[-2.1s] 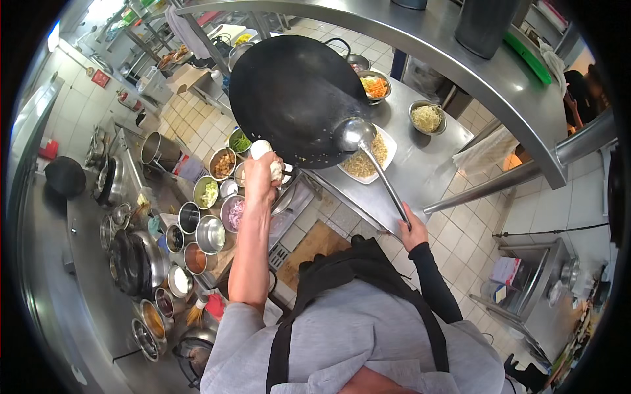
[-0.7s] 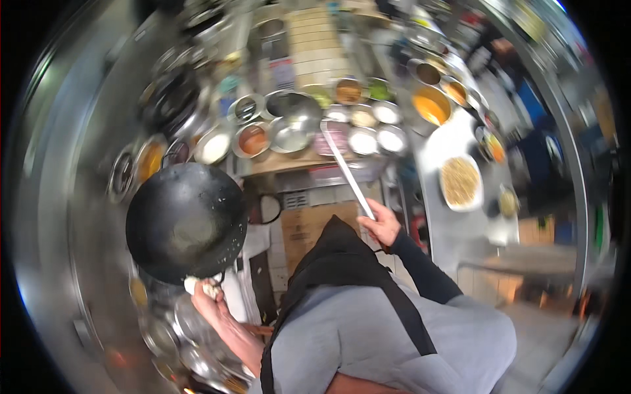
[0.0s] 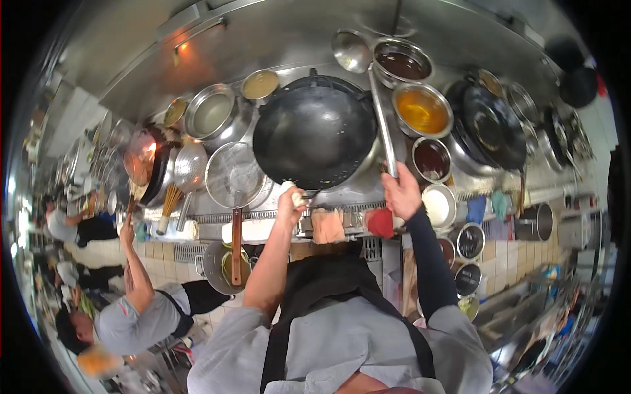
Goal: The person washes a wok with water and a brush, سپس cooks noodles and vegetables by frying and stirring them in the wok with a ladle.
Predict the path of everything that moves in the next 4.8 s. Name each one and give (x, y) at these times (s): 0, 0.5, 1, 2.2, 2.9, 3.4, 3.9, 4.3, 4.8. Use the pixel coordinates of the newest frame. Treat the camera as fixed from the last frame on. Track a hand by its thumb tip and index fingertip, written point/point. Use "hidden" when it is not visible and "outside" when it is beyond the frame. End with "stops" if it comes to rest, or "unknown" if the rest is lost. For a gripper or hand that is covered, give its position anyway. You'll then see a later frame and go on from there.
long steel ladle: (376, 98) (271, 82) (259, 87) (312, 111) (360, 181) (239, 116) (210, 130) (254, 125) (306, 167)
small white cloth: (293, 194) (303, 229) hidden (232, 246) (236, 250) (239, 258) (235, 263) (214, 252) (280, 205)
wire mesh strainer with wooden handle: (236, 177) (236, 177) (236, 177) (215, 164) (233, 174) stops
left hand: (298, 189)/(299, 191) (305, 223)/(299, 219) (307, 335)/(300, 336) (237, 239)/(238, 236) (240, 247)/(242, 241) (239, 253)/(247, 251) (235, 256)/(240, 253) (215, 245)/(221, 237) (268, 192)/(290, 190)
right hand: (383, 179)/(383, 166) (279, 110)/(281, 106) (278, 111)/(279, 105) (344, 121)/(336, 129) (396, 240)/(393, 231) (252, 160)/(254, 155) (212, 133)/(218, 133) (283, 138)/(272, 143) (323, 186)/(323, 197)

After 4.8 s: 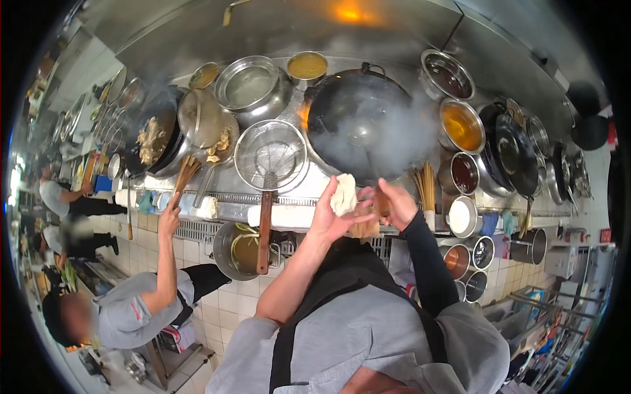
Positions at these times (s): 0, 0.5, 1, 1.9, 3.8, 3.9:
long steel ladle: (371, 161) (346, 149) (371, 175) (367, 168) (317, 197) (314, 197)
small white cloth: (343, 195) (339, 203) (347, 193) (350, 187) (305, 254) (304, 254)
bamboo wok brush: (425, 195) (427, 198) (382, 133) (369, 124) (398, 134) (394, 130)
left hand: (333, 179)/(355, 182) (342, 211)/(327, 195) (337, 176)/(351, 186) (337, 173)/(351, 182) (304, 256)/(300, 245) (306, 258)/(299, 247)
right hand: (385, 183)/(382, 194) (421, 220)/(427, 214) (405, 144)/(397, 131) (387, 132)/(383, 126) (414, 152)/(410, 141) (412, 147)/(408, 136)

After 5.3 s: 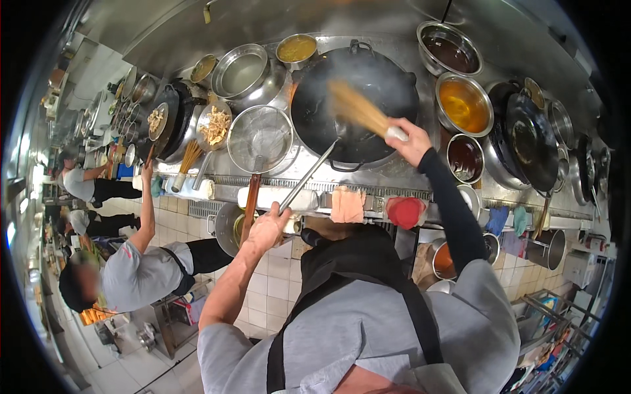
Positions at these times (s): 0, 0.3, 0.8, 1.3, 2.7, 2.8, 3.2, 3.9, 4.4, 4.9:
long steel ladle: (315, 167) (313, 159) (267, 177) (268, 181) (263, 188) stops
small white cloth: (290, 225) (301, 219) (282, 218) (292, 231) (274, 249) (274, 248) (291, 236) (283, 241) (307, 209) (333, 165)
bamboo wok brush: (367, 113) (363, 124) (332, 82) (356, 96) (374, 125) (379, 89) (314, 134) (348, 132) (344, 129) (329, 121)
left hand: (280, 231)/(287, 212) (307, 231)/(300, 209) (294, 221)/(284, 216) (304, 232)/(294, 223) (284, 244)/(278, 240) (285, 245)/(279, 240) (299, 232)/(296, 228) (292, 236)/(289, 232) (306, 196)/(312, 198) (336, 159)/(339, 162)
right hand: (394, 142)/(394, 127) (390, 155)/(392, 139) (339, 107)/(344, 104) (369, 103)/(371, 102) (388, 138)/(387, 127) (386, 112)/(385, 105) (333, 151)/(339, 144) (370, 148)/(369, 138) (365, 141)/(364, 134) (335, 140)/(338, 136)

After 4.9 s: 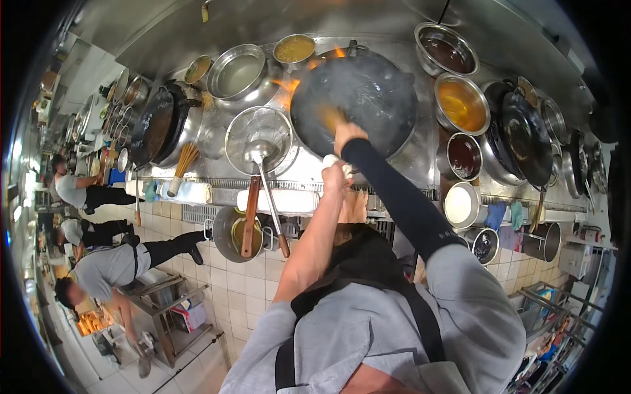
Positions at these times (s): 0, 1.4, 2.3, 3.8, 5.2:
large black wok: (354, 106) (393, 112) (356, 105) (355, 105) (340, 105)
long steel ladle: (267, 189) (267, 189) (267, 189) (267, 189) (251, 79)
bamboo wok brush: (333, 120) (415, 181) (425, 177) (421, 178) (402, 178)
left hand: (339, 159)/(342, 161) (339, 180)/(320, 164) (340, 159)/(340, 161) (338, 158)/(335, 161) (256, 222)/(261, 222)
right hand: (339, 139)/(342, 136) (411, 170)/(407, 171) (412, 214)/(424, 195) (412, 216)/(426, 198) (253, 101)/(257, 99)

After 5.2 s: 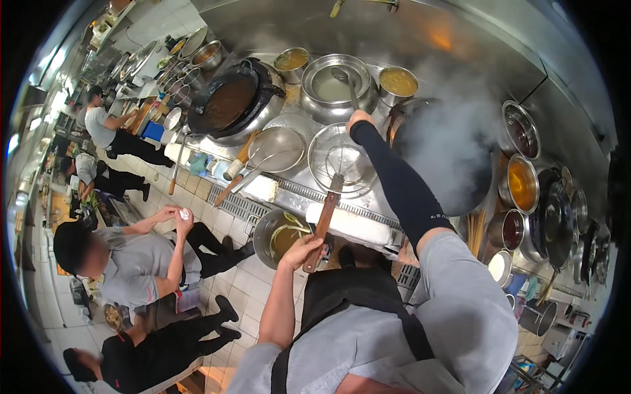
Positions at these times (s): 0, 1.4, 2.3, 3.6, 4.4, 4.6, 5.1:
long steel ladle: (352, 97) (464, 147) (335, 101) (386, 98) (377, 109) (429, 140) (478, 194)
wire mesh strainer with wooden handle: (342, 160) (312, 44) (337, 160) (343, 158) stops
swivel faucet spout: (345, 4) (365, 9) (360, 9) stops
left hand: (321, 239)/(322, 239) (291, 153)/(281, 136) (328, 240)/(330, 237) (290, 286)/(292, 288) (294, 303)/(292, 305) (281, 271)/(282, 271) (361, 200)/(361, 190)
right hand: (351, 119)/(354, 119) (446, 204)/(454, 196) (346, 102)/(344, 106) (386, 132)/(388, 135) (398, 132)/(388, 133) (444, 174)/(435, 174) (447, 256)/(451, 249)

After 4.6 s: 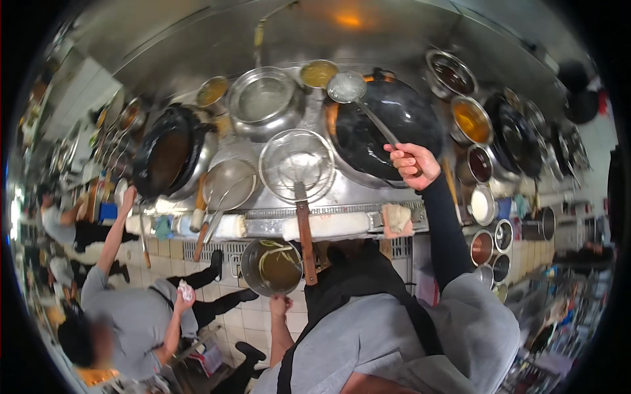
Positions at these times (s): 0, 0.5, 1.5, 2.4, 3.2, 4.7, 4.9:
long steel ladle: (373, 118) (447, 152) outside outside (426, 180) (446, 224) (446, 224)
small steel bowl of pale noodles: hidden hidden outside (436, 388) (402, 144) (409, 391) outside
left hand: (283, 295)/(285, 295) (329, 199)/(325, 190) (435, 327)/(436, 323) (422, 365)/(422, 362) (377, 138)/(372, 134) (421, 383)/(419, 379) (420, 361)/(418, 356)
right hand: (399, 144)/(391, 148) (432, 216)/(432, 208) (420, 386)/(417, 386) outside (411, 231)/(414, 227) (385, 347)/(386, 345) (389, 346)/(391, 343)

